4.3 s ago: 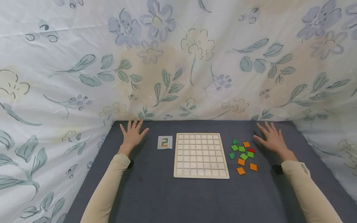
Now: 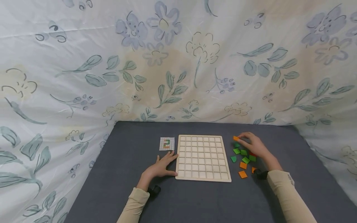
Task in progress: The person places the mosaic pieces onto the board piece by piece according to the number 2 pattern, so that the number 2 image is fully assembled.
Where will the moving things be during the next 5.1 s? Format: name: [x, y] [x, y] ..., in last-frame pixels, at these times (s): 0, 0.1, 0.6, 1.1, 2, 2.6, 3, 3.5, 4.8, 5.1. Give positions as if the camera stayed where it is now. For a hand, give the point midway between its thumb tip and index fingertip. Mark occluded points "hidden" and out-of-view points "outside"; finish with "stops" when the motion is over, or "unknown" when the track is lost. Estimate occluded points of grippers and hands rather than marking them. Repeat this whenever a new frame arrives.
orange square tile: [236, 139] [234, 138] [227, 137] [221, 136] [212, 138] [206, 139] [201, 140] [197, 141] [194, 143] [194, 144]
right hand: [240, 139] [238, 139] [230, 138] [224, 138] [215, 139] [209, 140] [204, 141] [201, 142] [196, 144] [196, 144]

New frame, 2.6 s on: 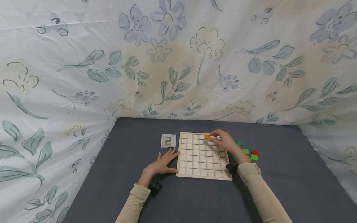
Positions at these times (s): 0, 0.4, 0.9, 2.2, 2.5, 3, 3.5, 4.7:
orange square tile: [208, 137] [203, 138] [199, 139] [196, 141] stops
right hand: [210, 138] [206, 139] [202, 140] [198, 142] [198, 142] [199, 142] [202, 141] [216, 138]

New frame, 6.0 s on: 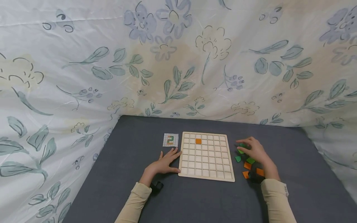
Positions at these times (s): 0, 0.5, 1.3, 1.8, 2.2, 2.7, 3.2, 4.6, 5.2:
light green square tile: [240, 151] [240, 151] [241, 150] [239, 151] [239, 152] [239, 151] [237, 148] [218, 144] [211, 143]
right hand: [239, 146] [244, 149] [243, 150] [241, 151] [242, 152] [242, 152] [240, 149] [220, 145] [213, 144]

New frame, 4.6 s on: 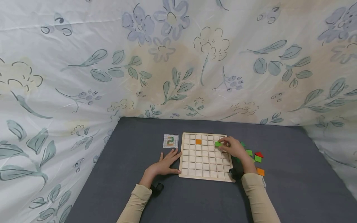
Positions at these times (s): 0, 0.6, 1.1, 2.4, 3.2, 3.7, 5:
light green square tile: [218, 144] [212, 144] [208, 143] stops
right hand: [220, 145] [214, 145] [210, 144] [206, 143] [212, 142] [218, 141] [232, 142]

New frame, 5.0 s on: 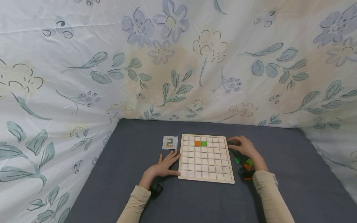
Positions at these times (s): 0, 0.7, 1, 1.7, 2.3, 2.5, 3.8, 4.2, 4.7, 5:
dark green quarter-circle tile: [241, 146] [241, 146] [241, 146] [241, 146] [240, 146] [239, 145] [225, 142] [222, 141] [218, 142] [216, 143]
right hand: [231, 144] [240, 145] [242, 146] [244, 147] [244, 147] [243, 146] [229, 144] [226, 143] [221, 144] [219, 144]

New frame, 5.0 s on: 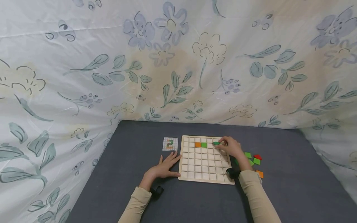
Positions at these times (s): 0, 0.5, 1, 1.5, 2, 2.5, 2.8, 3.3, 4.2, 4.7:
right hand: [219, 145] [217, 146] [215, 147] [216, 147] [215, 147] [213, 148] [213, 148] [214, 148] [223, 147] [229, 148]

